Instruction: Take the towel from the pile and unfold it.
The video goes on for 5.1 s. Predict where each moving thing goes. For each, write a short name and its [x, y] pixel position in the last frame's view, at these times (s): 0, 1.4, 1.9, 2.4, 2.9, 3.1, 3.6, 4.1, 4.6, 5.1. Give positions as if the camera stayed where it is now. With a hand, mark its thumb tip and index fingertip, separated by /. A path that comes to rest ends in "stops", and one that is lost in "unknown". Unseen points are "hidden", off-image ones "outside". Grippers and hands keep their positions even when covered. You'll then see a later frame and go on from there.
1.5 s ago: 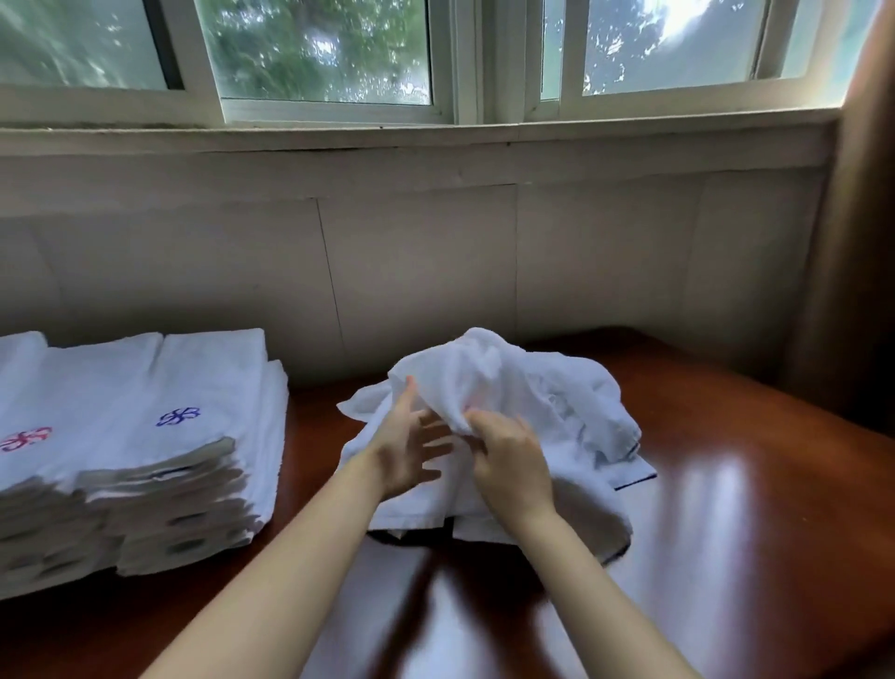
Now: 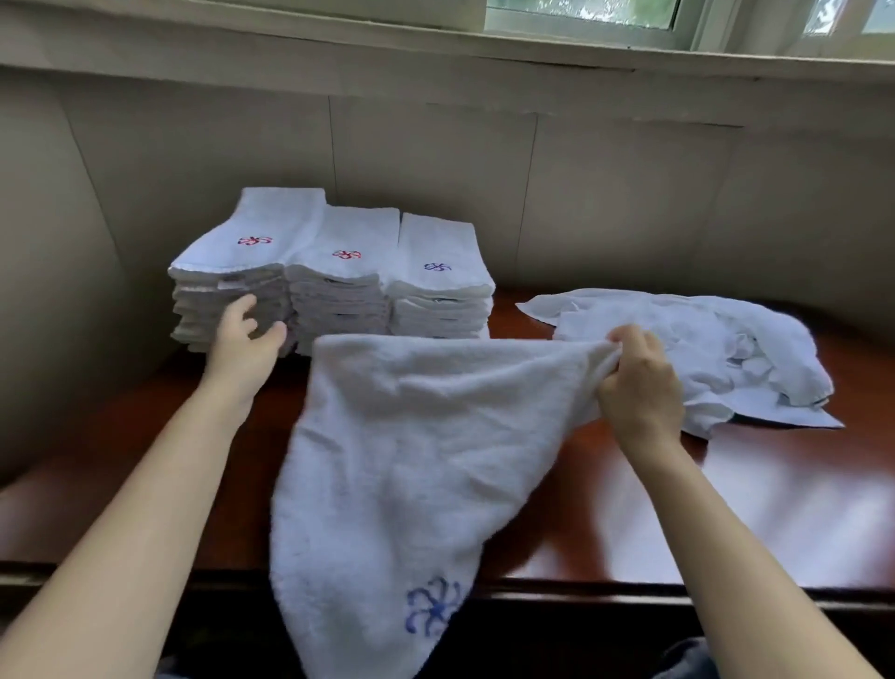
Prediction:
white towel with blue flower emblem: [420, 469] [463, 430] [489, 388] [528, 297] [484, 493] [485, 502] [463, 514] [469, 454] [464, 483] [459, 521]
left hand: [283, 323]/[264, 297] [475, 446]/[455, 366] [372, 316]/[388, 297] [267, 142]/[275, 145] [269, 470]/[259, 459] [325, 417]/[352, 422] [296, 427]/[302, 408] [419, 414]/[407, 403] [410, 428]/[397, 386] [381, 408]/[375, 413]
right hand: [627, 365]/[614, 337] [513, 427]/[525, 423] [580, 298]/[573, 302] [608, 117]/[622, 109] [552, 552]/[549, 543] [561, 571]/[554, 556] [618, 543]/[578, 500] [701, 390]/[683, 381] [716, 585]/[707, 565] [595, 446]/[592, 451]

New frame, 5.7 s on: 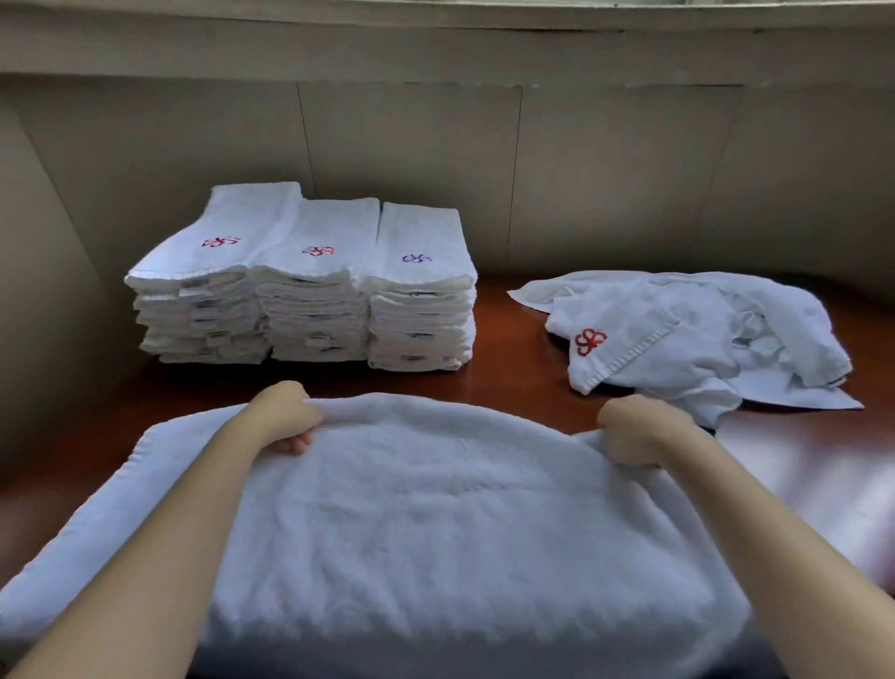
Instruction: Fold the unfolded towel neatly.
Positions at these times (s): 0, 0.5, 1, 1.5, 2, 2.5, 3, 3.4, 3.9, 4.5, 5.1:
white towel with blue flower emblem: [434, 525] [463, 483] [456, 476] [443, 476] [435, 484] [449, 487] [455, 494] [447, 494] [441, 500] [448, 510] [429, 450]
left hand: [302, 418]/[307, 427] [282, 406]/[286, 397] [251, 426]/[238, 416] [267, 419]/[216, 363] [155, 425]/[174, 412] [181, 432]/[178, 414] [430, 414]/[424, 392] [427, 417]/[415, 388] [432, 410]/[407, 382] [371, 650]/[412, 519] [123, 482]/[118, 486]
right hand: [622, 439]/[616, 439] [659, 430]/[653, 411] [540, 443]/[521, 430] [474, 436]/[457, 435] [476, 439]/[467, 442] [490, 470]/[472, 469] [611, 424]/[623, 429] [672, 437]/[688, 416] [627, 434]/[635, 412] outside/[427, 557] [556, 397]/[544, 399]

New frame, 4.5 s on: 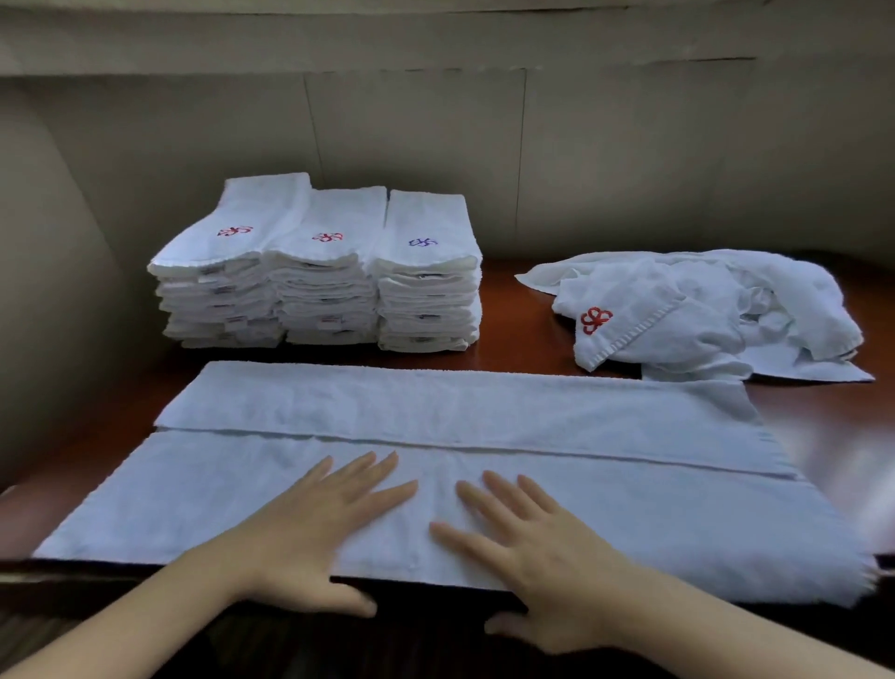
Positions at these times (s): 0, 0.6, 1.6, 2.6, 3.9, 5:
white towel with blue flower emblem: [454, 476] [436, 423] [447, 408] [479, 434] [458, 434] [483, 435]
left hand: [384, 602]/[420, 485] [153, 453]/[149, 456] [234, 353]/[220, 355] [420, 394]/[425, 386] [343, 362]/[354, 371] [234, 381]/[211, 393]
right hand: [480, 630]/[435, 520] [560, 371]/[548, 374] [553, 383]/[553, 391] [759, 434]/[751, 449] [461, 382]/[455, 373] [387, 415]/[383, 404]

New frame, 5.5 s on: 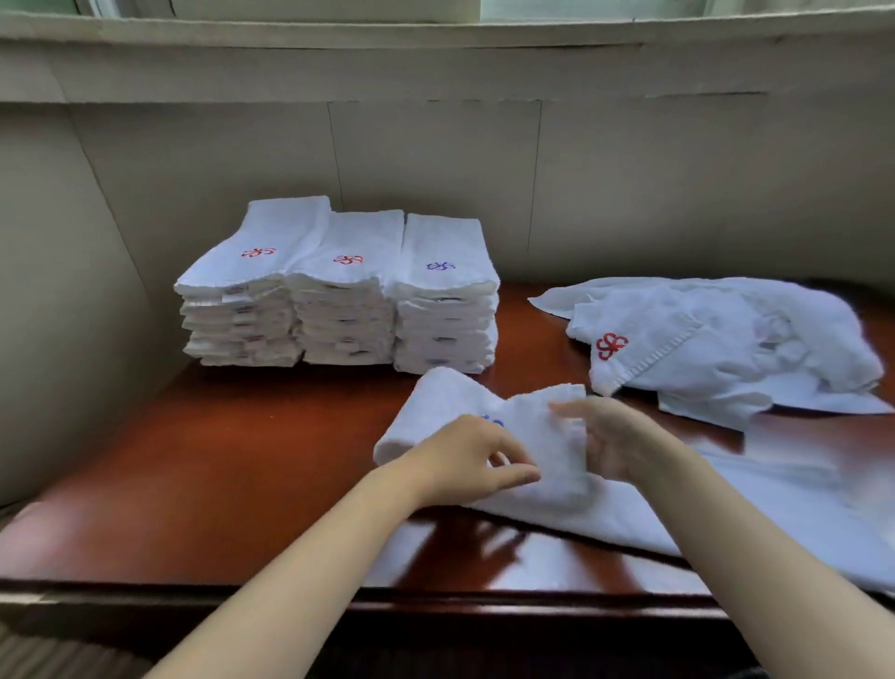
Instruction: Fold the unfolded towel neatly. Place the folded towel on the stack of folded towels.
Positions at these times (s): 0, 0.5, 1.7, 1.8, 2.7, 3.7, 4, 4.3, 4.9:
white towel with blue flower emblem: [538, 455] [634, 481] [651, 486] [632, 475] [582, 516] [376, 180] [353, 226] [352, 232] [348, 226]
left hand: [532, 473]/[529, 474] [538, 430]/[482, 410] [545, 449]/[517, 451] [535, 437]/[521, 428] [532, 445]/[530, 411] [327, 78]/[299, 26] [329, 226]/[307, 233] [326, 231]/[298, 226] [337, 245]/[323, 242]
right hand: [545, 402]/[530, 417] [756, 463]/[752, 469] [793, 435]/[809, 405] [703, 442]/[706, 406] [614, 472]/[595, 433] [417, 145]/[413, 87] [379, 242]/[386, 245] [378, 239]/[387, 222] [359, 256]/[366, 242]

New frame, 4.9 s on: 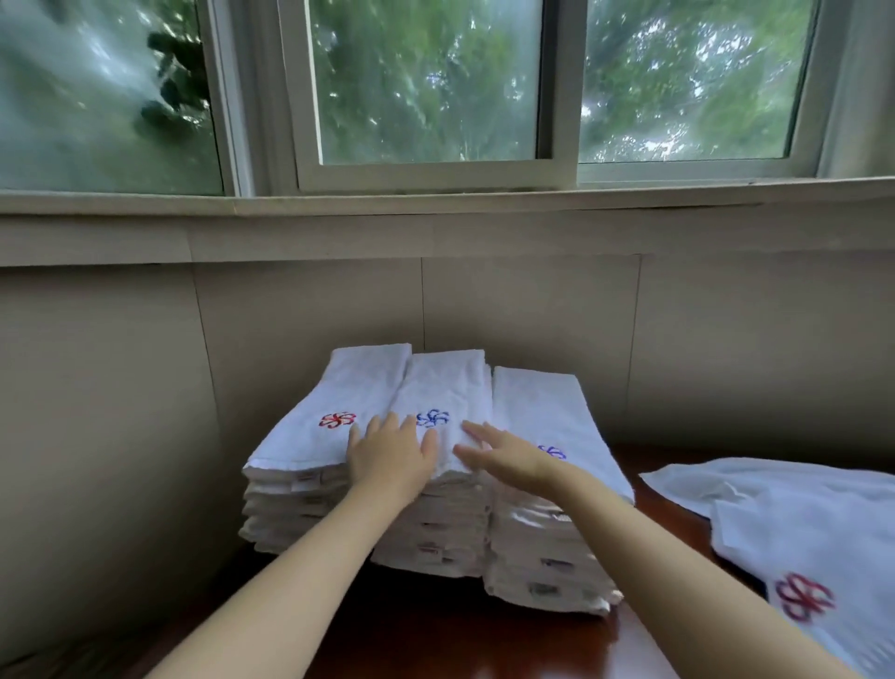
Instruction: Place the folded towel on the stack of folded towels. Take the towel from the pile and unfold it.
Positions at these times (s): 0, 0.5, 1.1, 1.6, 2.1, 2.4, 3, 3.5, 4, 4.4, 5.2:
white towel with red flower emblem: [825, 567] [825, 567] [807, 581] [809, 610] [838, 540] [849, 425] [614, 491] outside outside outside outside
left hand: [429, 425]/[411, 413] [559, 500]/[556, 494] outside outside outside [809, 233]/outside [605, 251]/[557, 201] outside outside/[557, 675] outside/[554, 664] outside
right hand: [455, 445]/[460, 419] [720, 508]/[703, 474] outside outside outside outside outside outside [859, 667]/[865, 627] outside outside

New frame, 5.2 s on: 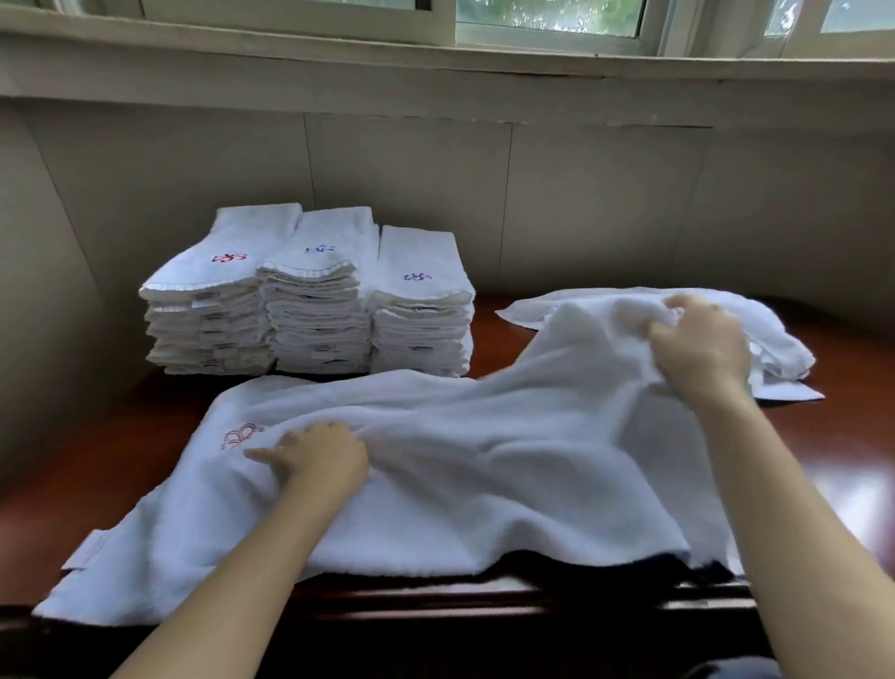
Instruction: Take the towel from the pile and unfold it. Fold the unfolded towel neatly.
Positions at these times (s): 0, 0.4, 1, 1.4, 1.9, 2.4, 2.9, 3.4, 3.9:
white towel with red flower emblem: [447, 476] [425, 493] [390, 519] [417, 529] [442, 509] [435, 507] [425, 516] [420, 494] [424, 506]
left hand: [340, 450]/[328, 434] [382, 451]/[359, 428] [281, 440]/[274, 415] [274, 412]/[267, 418] [262, 399]/[247, 379] [275, 413]/[265, 414] [269, 408]/[311, 385] [274, 354]/[276, 341] [138, 447]/[178, 424]
right hand: [661, 327]/[662, 309] [472, 428]/[487, 431] [438, 440]/[445, 433] [539, 413]/[537, 409] [614, 383]/[607, 374] [532, 421]/[542, 426] [542, 414]/[526, 408] [539, 380]/[542, 375] [564, 423]/[546, 414]

